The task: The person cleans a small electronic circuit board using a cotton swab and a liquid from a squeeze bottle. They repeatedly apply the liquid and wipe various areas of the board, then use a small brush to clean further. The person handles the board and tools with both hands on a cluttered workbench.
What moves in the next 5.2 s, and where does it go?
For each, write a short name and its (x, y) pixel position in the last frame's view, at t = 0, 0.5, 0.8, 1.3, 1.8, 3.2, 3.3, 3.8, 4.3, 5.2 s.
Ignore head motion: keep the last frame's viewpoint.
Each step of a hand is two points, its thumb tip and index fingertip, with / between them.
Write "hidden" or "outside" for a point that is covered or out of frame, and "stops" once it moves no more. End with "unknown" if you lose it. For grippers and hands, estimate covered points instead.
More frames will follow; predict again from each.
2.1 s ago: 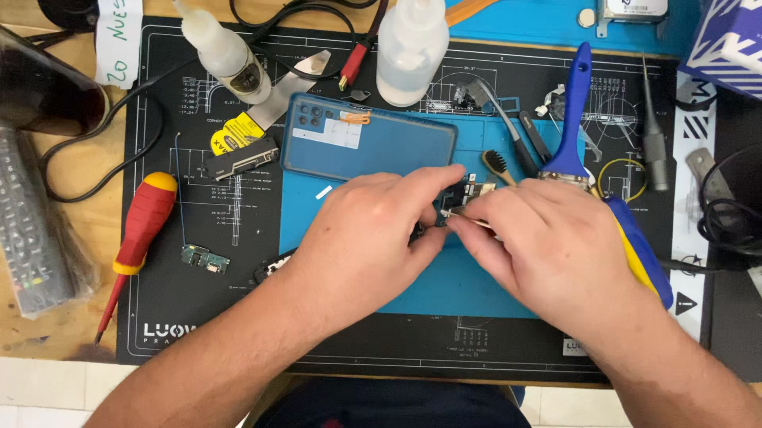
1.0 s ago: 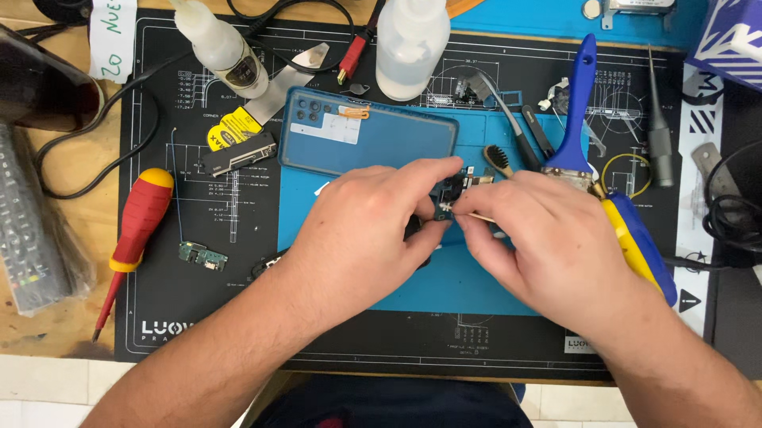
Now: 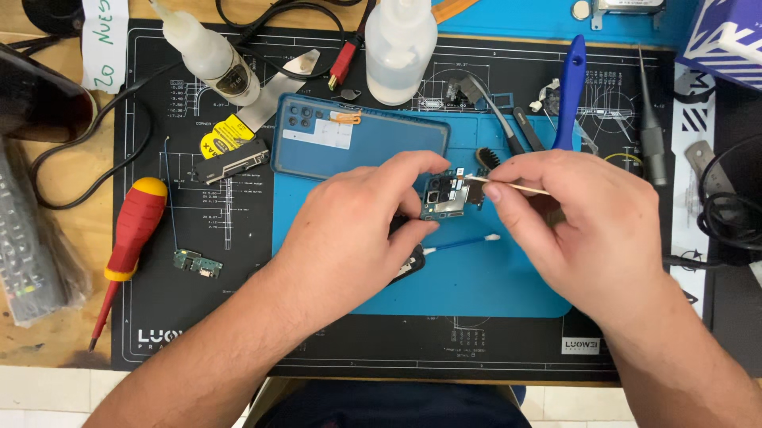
small phone circuit board: (448, 195) (448, 199) (448, 199) (449, 200) (450, 196) (446, 199) (445, 199) (446, 199) (444, 198) (445, 178)
pale-stemmed cotton swab: (510, 185) (502, 187) (503, 191) (500, 189) (507, 183) (497, 187) (496, 188) (496, 191) (493, 193) (508, 188)
left hand: (430, 227)/(443, 174) (430, 232)/(444, 177) (427, 232)/(444, 176) (428, 231)/(442, 177) (430, 226)/(441, 174) (428, 227)/(442, 177) (428, 226)/(442, 178) (429, 228)/(442, 178) (425, 226)/(438, 178) (428, 209)/(432, 153)
right hand: (496, 184)/(498, 183) (490, 187)/(487, 183) (488, 192)/(483, 189) (485, 192)/(483, 185) (504, 185)/(510, 191) (482, 188)/(482, 186) (481, 189)/(479, 185) (482, 189)/(480, 187) (477, 193)/(477, 184) (510, 187)/(505, 194)

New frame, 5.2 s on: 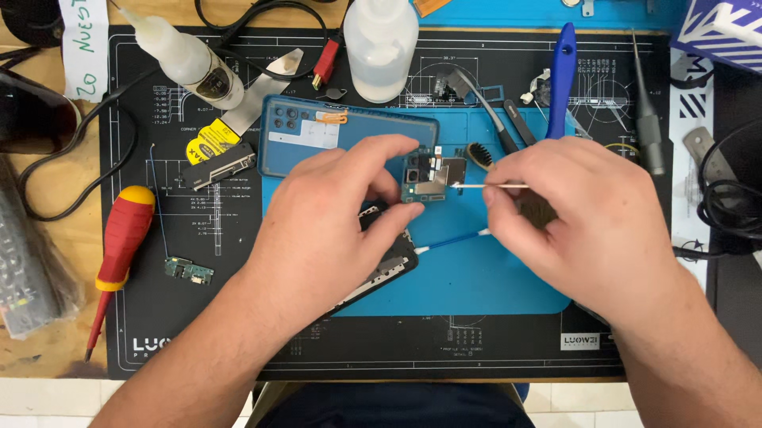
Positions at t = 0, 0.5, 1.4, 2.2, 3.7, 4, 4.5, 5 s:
small phone circuit board: (431, 176) (438, 178) (439, 189) (435, 196) (435, 195) (434, 196) (437, 193) (444, 210)
pale-stemmed cotton swab: (493, 185) (452, 219) stops
left hand: (415, 208)/(416, 151) (417, 209)/(423, 150) (417, 218)/(419, 167) (421, 225)/(418, 181) (424, 220)/(422, 184) (424, 221)/(419, 187) (420, 222)/(419, 173) (435, 243)/(423, 185)
right hand: (498, 183)/(493, 191) (484, 183)/(491, 180) (455, 187)/(455, 180) (444, 187)/(448, 183) (452, 192)/(456, 193) (451, 189)/(460, 192) (473, 187)/(484, 190) (471, 193)/(506, 165)

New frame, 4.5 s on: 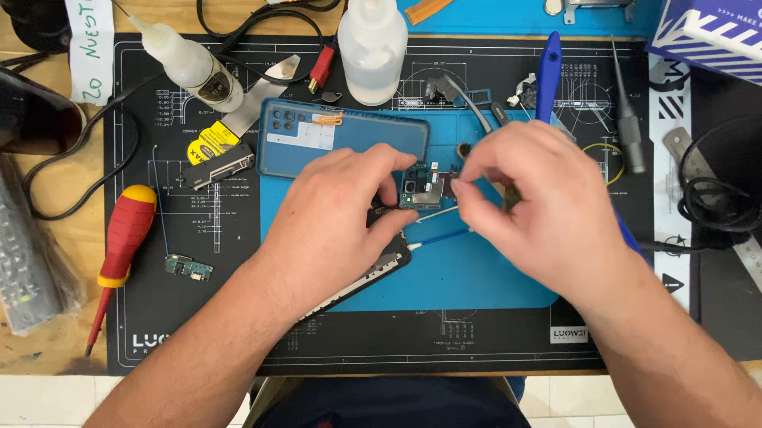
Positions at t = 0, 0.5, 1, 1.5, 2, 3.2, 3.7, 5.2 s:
small phone circuit board: (426, 187) (434, 203) (431, 198) stops
tiny camera module: (455, 178) (456, 178) (442, 214) (436, 202) (439, 202) (444, 211) (431, 199) (421, 209)
left hand: (413, 219)/(411, 171) (426, 239)/(415, 184) (431, 216)/(454, 199) (420, 197)/(427, 193) (424, 199)/(430, 194) (432, 213)/(441, 200) (426, 200)/(428, 190) (415, 214)/(413, 212)
right hand: (462, 184)/(472, 186) (460, 189)/(491, 162) (447, 222)/(466, 185) (443, 216)/(456, 191) (439, 207)/(445, 196) (451, 223)/(452, 212) (481, 184)/(472, 175) (470, 198)/(453, 201)

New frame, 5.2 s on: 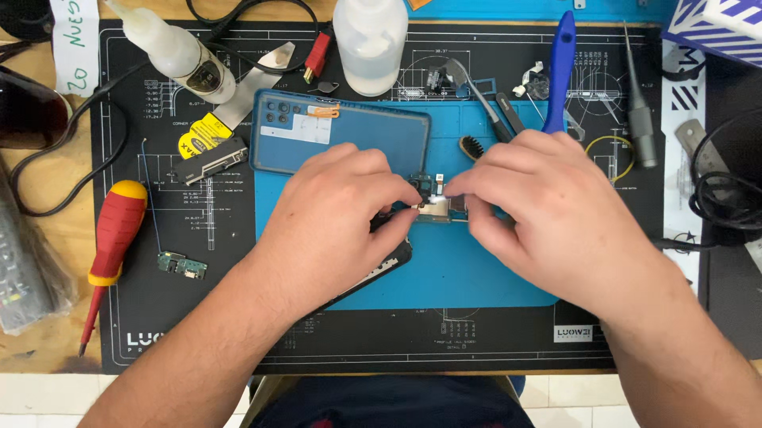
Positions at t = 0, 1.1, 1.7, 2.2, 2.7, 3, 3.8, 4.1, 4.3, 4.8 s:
blue-stemmed cotton swab: hidden (459, 202) (441, 226) (450, 228) stops
tiny camera module: (420, 206) (426, 209) (405, 183) (406, 193) (397, 176) (373, 144) (380, 158) (409, 209) (412, 215) (406, 237)
large translucent squeeze bottle: (370, 42) (370, 42) (370, 42) (370, 42) (370, 42) (370, 42) (471, 41) (546, 213) (542, 268) (549, 313)
left hand: (414, 211)/(413, 209) (417, 213)/(396, 232) (394, 185)/(402, 184) (393, 200)/(406, 194) (389, 184)/(391, 174) (371, 156)/(370, 141) (375, 168)/(377, 152) (393, 214)/(402, 201) (407, 227)/(404, 223) (396, 239)/(396, 249)
right hand: (472, 194)/(454, 197) (447, 202)/(448, 210) (423, 239)/(427, 216) (407, 141)/outside (424, 151)/(431, 50) (411, 176)/(428, 60) (433, 115)/outside (527, 253)/(558, 170) (523, 294)/(543, 228) (534, 331)/(554, 283)

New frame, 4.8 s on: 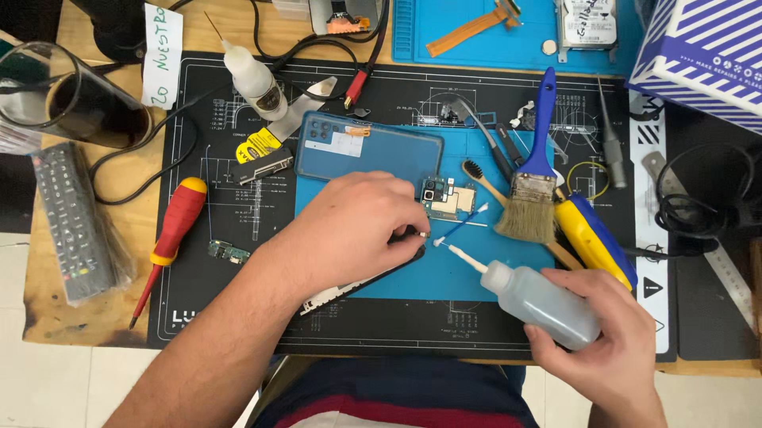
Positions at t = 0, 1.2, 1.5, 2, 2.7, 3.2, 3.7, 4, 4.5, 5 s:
large translucent squeeze bottle: (542, 306) (544, 302) (548, 299) (597, 221) (561, 173) (556, 177) (554, 177) (554, 177) (652, 92) (518, 67)
left hand: (416, 235)/(415, 245) (422, 248)/(420, 252) stops
right hand: (530, 323)/(545, 281) (528, 323)/(543, 277) (532, 320)/(549, 274) (598, 240)/(624, 178) (558, 191)/(549, 150) (552, 195)/(545, 152) (551, 196)/(542, 154) (552, 198)/(542, 157) (633, 140)/(666, 42) (495, 100)/(533, 41)

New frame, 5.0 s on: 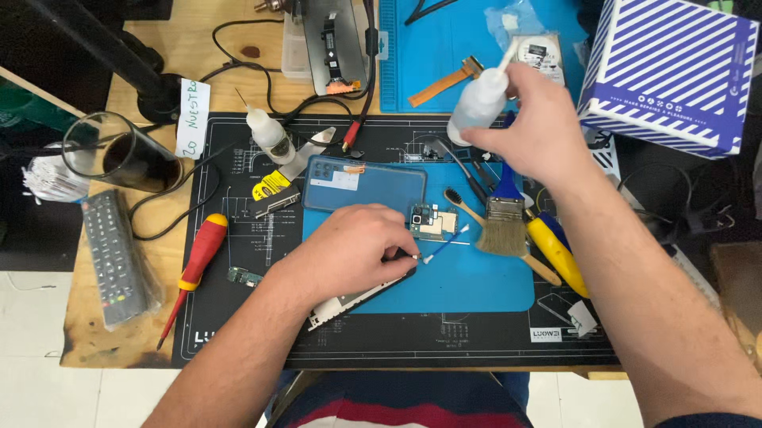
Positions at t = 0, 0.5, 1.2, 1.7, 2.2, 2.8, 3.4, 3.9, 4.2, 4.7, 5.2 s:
small phone circuit board: (433, 221) (433, 221) (433, 221) (433, 221) (433, 221) (433, 221) (433, 221) (434, 228) (441, 229) (442, 230) (443, 238)
blue-stemmed cotton swab: (446, 244) (444, 246) (461, 213) (448, 238) (450, 244) (446, 245) (451, 204) (446, 212) (447, 212) (451, 216) (453, 225)
tiny camera module: (416, 257) (416, 253) (416, 236) (424, 246) (429, 252) (429, 254) (429, 272) (423, 317) (413, 299) hidden hidden
opened black phone chassis: (355, 296) (355, 296) (355, 296) (355, 296) (355, 296) (355, 296) (355, 296) (355, 296) (355, 296) (359, 268) (340, 249)
left hand: (412, 262)/(414, 264) (411, 259)/(411, 262) (410, 240)/(415, 236) (414, 246)/(421, 245) (423, 254)/(423, 251) (422, 259)/(425, 257) (429, 272)/(426, 278) (423, 320)/(419, 317) (415, 302)/(413, 299) (392, 283)/(390, 275) (359, 245)/(353, 236)
right hand: (465, 134)/(490, 86) (456, 246)/(444, 238) (464, 219)/(450, 211) (450, 239)/(447, 241) (446, 249)/(456, 254) (443, 251)/(454, 259) (442, 247)/(454, 214) (441, 249)/(451, 223) (447, 248)/(463, 226) (453, 248)/(460, 232) (453, 258)/(463, 242)

